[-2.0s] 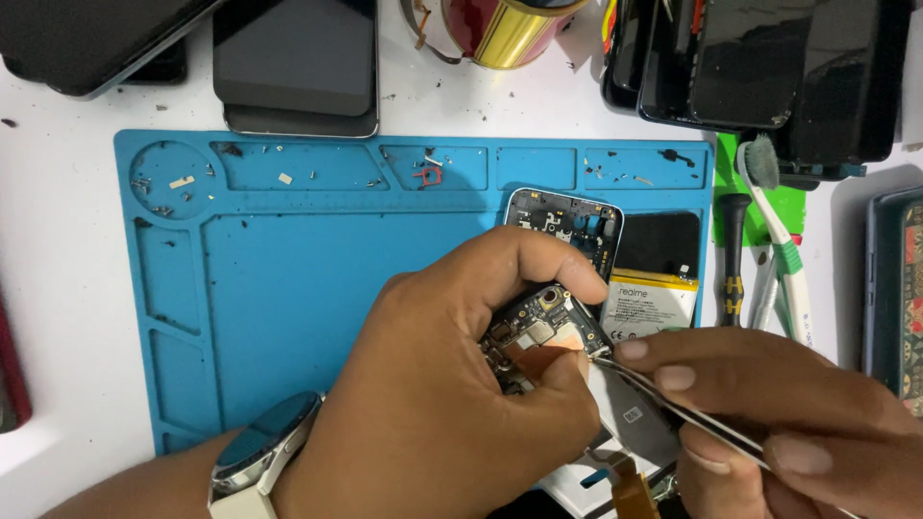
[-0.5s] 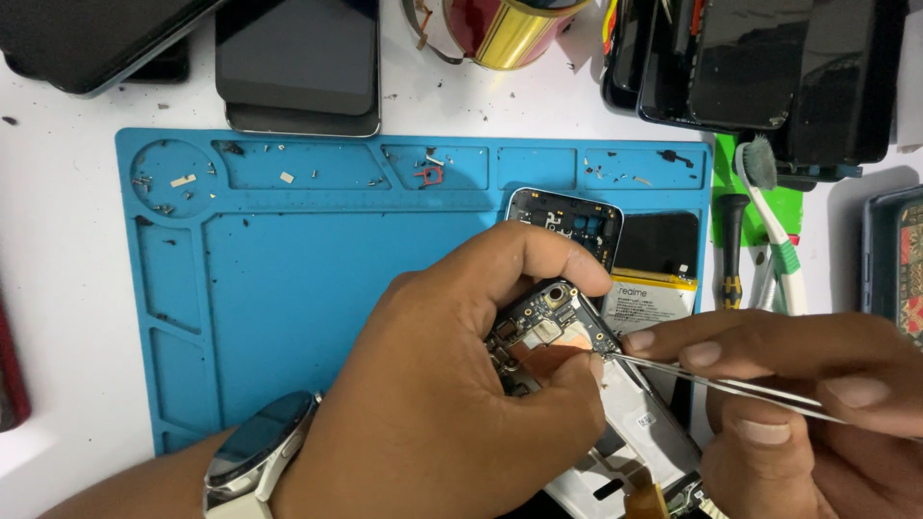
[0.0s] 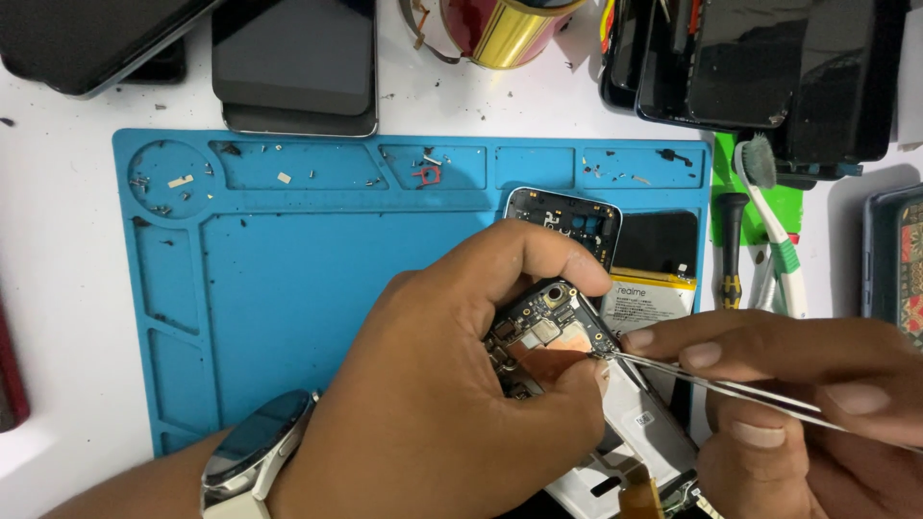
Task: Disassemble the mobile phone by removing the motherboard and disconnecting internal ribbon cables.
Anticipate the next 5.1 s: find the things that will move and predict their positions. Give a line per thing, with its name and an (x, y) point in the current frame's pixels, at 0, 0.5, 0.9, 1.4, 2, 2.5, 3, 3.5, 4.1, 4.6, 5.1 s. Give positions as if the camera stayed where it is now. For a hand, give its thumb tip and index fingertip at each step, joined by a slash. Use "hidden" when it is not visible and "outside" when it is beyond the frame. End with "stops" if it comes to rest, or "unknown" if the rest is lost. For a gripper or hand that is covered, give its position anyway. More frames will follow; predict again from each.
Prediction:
metal tweezers: (750, 395) (696, 332) (693, 319) (697, 328) (712, 332) (719, 340) (717, 347) (715, 347) (711, 351) (715, 387) (707, 395)
left hand: (587, 371)/(608, 301) (582, 370)/(609, 297) (576, 380)/(606, 302) (585, 390)/(613, 311) (596, 382)/(615, 293) (595, 392)/(625, 310) (600, 365)/(633, 307) (594, 368)/(630, 312) (585, 374)/(614, 301) (576, 373)/(608, 297) (582, 383)/(611, 301)
right hand: (766, 404)/(828, 376) (640, 370)/(622, 332) (621, 356)/(624, 340) (621, 363)/(631, 355) (640, 364)/(637, 344) (628, 368)/(643, 355) (622, 380)/(648, 367) (618, 376)/(654, 365) (612, 371)/(640, 364) (614, 367)/(628, 362) (613, 371)/(625, 370)

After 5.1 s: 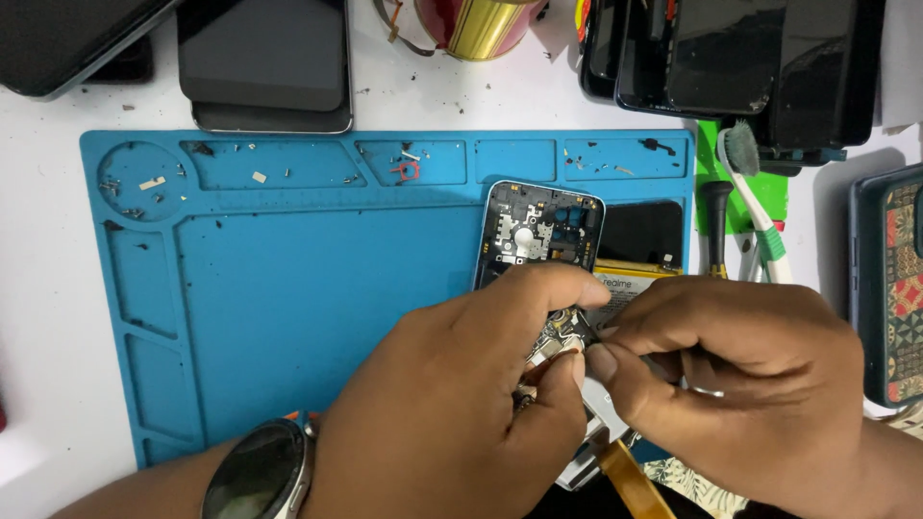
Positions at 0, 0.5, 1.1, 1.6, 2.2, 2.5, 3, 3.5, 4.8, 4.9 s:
opened phone chassis with motherboard: (570, 399) (580, 405) (576, 411) (585, 399) (568, 405) (566, 408) (564, 406) (558, 411) (533, 414) (533, 414)
metal tweezers: (689, 381) (700, 345) (697, 351) (722, 364) (759, 383) (758, 379) (752, 405) (753, 376) (748, 355) (747, 355)
left hand: (563, 372)/(593, 289) (575, 360)/(607, 299) (571, 403)/(622, 331) (568, 357)/(574, 285) (579, 353)/(618, 289) (576, 360)/(612, 290) (565, 361)/(611, 295) (568, 366)/(615, 299) (567, 347)/(600, 306) (565, 350)/(598, 311)
right hand: (596, 360)/(608, 358) (602, 357)/(621, 363) (602, 357)/(640, 385) (811, 316)/(717, 312) (699, 366)/(786, 359) (690, 358)/(769, 358) (742, 397)/(681, 362) (694, 355)/(728, 360) (705, 346)/(733, 307) (701, 345)/(727, 308)

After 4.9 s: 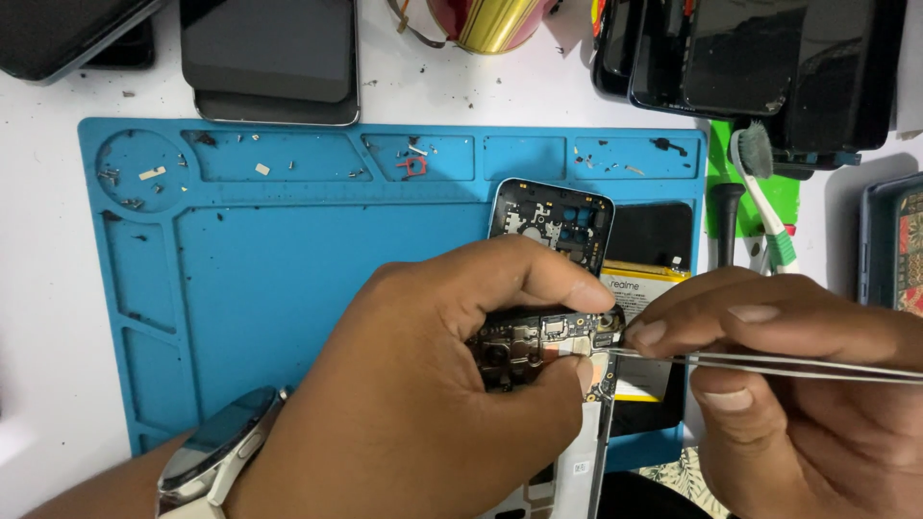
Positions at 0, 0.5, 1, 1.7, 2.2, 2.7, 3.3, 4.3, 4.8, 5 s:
metal tweezers: (772, 366) (768, 362) (773, 341) (769, 343) (767, 335) (767, 329) (770, 335) (770, 381) (772, 394) (769, 358)
right hand: (722, 354)/(751, 316) (716, 361)/(745, 321) (733, 344)/(745, 285) (726, 350)/(744, 283) (727, 349)/(740, 294) (727, 342)/(732, 294) (730, 345)/(733, 289) (715, 369)/(723, 331) (729, 384)/(748, 340) (727, 362)/(747, 319)

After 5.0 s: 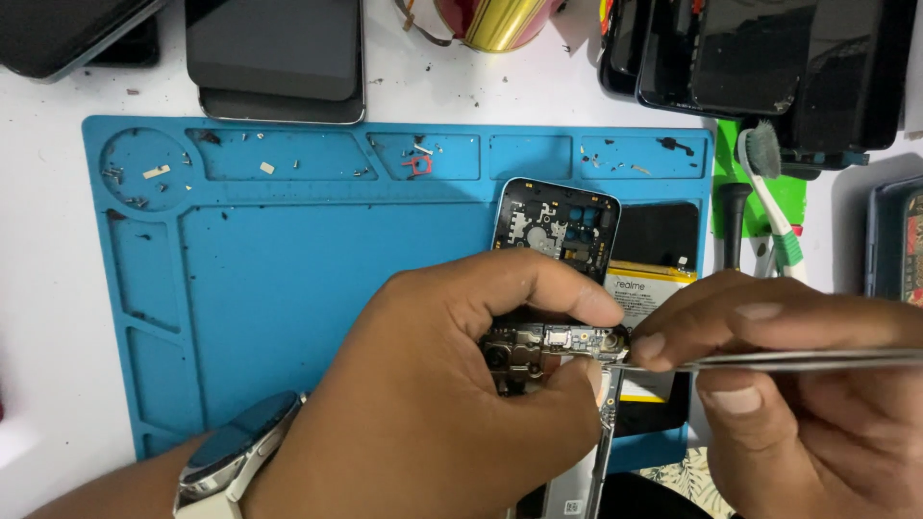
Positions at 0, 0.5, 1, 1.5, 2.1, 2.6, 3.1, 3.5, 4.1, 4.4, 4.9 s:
opened phone chassis with motherboard: (548, 435) (548, 437) (542, 434) (563, 410) (584, 418) (595, 417) (595, 416) (592, 416) (607, 409) (602, 413) (598, 412)
metal tweezers: (776, 362) (775, 381) (787, 371) (681, 322) (716, 318) (705, 312) (707, 309) (708, 313) (706, 303) (710, 314) (702, 324)
left hand: (584, 370)/(628, 328) (585, 372)/(625, 326) (576, 391)/(639, 332) (584, 390)/(637, 280) (600, 363)/(637, 297) (593, 391)/(667, 318) (586, 382)/(666, 320) (590, 383)/(661, 317) (602, 371)/(655, 306) (604, 369)/(651, 317) (601, 365)/(648, 319)
right hand: (733, 366)/(754, 322) (737, 382)/(752, 343) (796, 382)/(796, 333) (612, 376)/(652, 380) (640, 348)/(655, 367) (643, 354)/(664, 359) (639, 362)/(660, 358) (636, 361)/(660, 360) (635, 353)/(676, 359) (632, 363)/(668, 369) (633, 369)/(658, 367)

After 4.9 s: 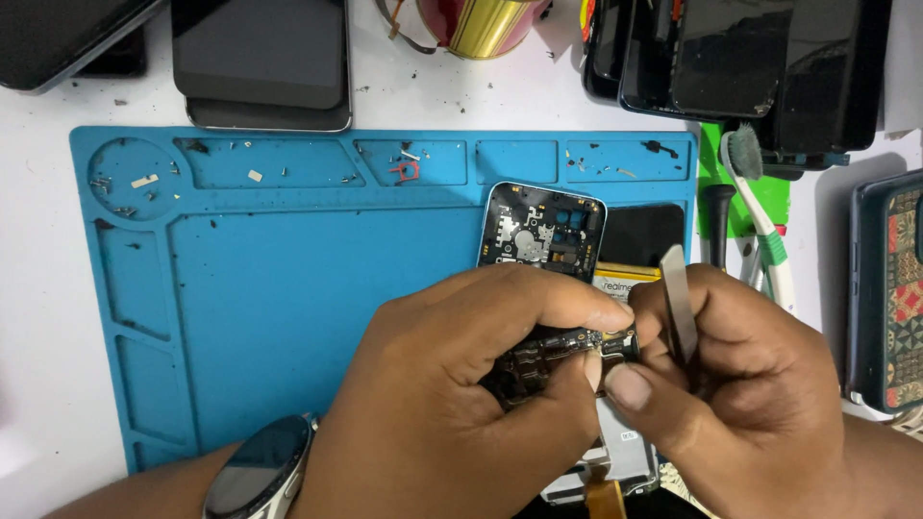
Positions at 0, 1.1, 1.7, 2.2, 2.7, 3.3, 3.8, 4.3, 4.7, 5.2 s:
opened phone chassis with motherboard: (580, 408) (577, 408) (580, 407) (572, 410) (565, 413) (563, 416) (554, 413) (556, 412) (561, 409) (568, 398)
metal tweezers: (682, 320) (666, 289) (672, 287) (651, 302) (652, 309) (655, 300) (664, 304) (670, 313) (673, 309) (693, 274)
left hand: (579, 360)/(625, 314) (585, 353)/(637, 368) (588, 349)/(636, 359) (577, 361)/(626, 372) (574, 367)/(612, 320) (575, 360)/(614, 315) (573, 361)/(608, 322) (570, 365)/(616, 331) (575, 358)/(614, 327) (581, 348)/(603, 287)
right hand: (616, 365)/(640, 363) (631, 345)/(625, 333) (634, 341)/(629, 337) (613, 352)/(615, 351) (617, 362)/(619, 354) (608, 359)/(626, 358) (598, 369)/(622, 355) (613, 369)/(634, 359) (609, 368)/(634, 358) (679, 341)/(654, 307)

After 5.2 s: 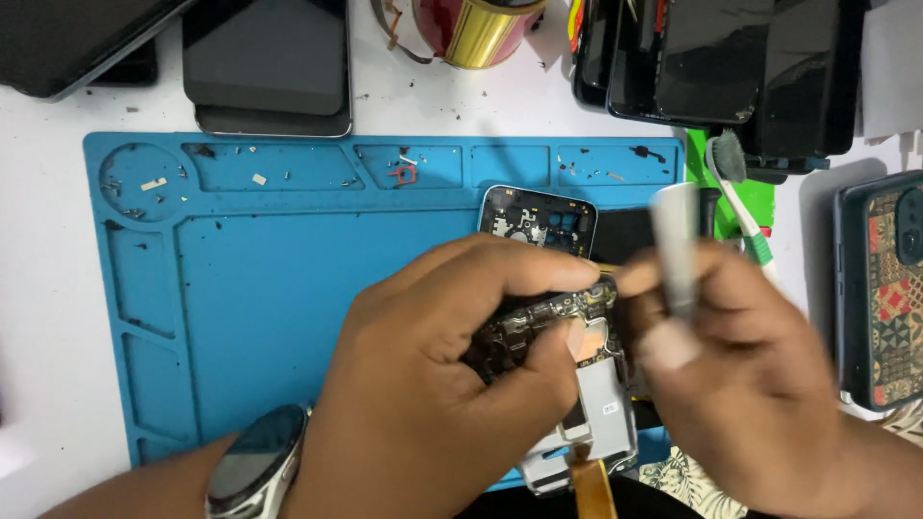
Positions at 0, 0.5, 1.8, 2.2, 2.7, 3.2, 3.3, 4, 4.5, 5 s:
opened phone chassis with motherboard: (560, 381) (582, 351) (565, 355) (568, 357) (565, 359) (567, 353) (568, 354) (567, 358) stops
metal tweezers: (678, 267) (774, 343) (737, 379) (736, 382) (728, 390) (735, 390) (735, 390) (731, 392) (722, 401) (723, 400)
left hand: (572, 333)/(592, 277) (574, 309)/(598, 250) (559, 330)/(619, 271) (558, 338)/(619, 274) (553, 338)/(618, 282) (563, 317)/(619, 273) (561, 314)/(616, 276) (557, 324)/(615, 276) (546, 344)/(611, 296) (549, 344)/(614, 291)
right hand: (666, 330)/(642, 299) (891, 365)/(836, 323) (653, 345)/(708, 361) (651, 362)/(710, 353) (647, 366)/(702, 360) (642, 363)/(704, 366) (641, 363)/(703, 366) (636, 360)/(691, 365) (637, 371)/(689, 379) (637, 371)/(694, 379)

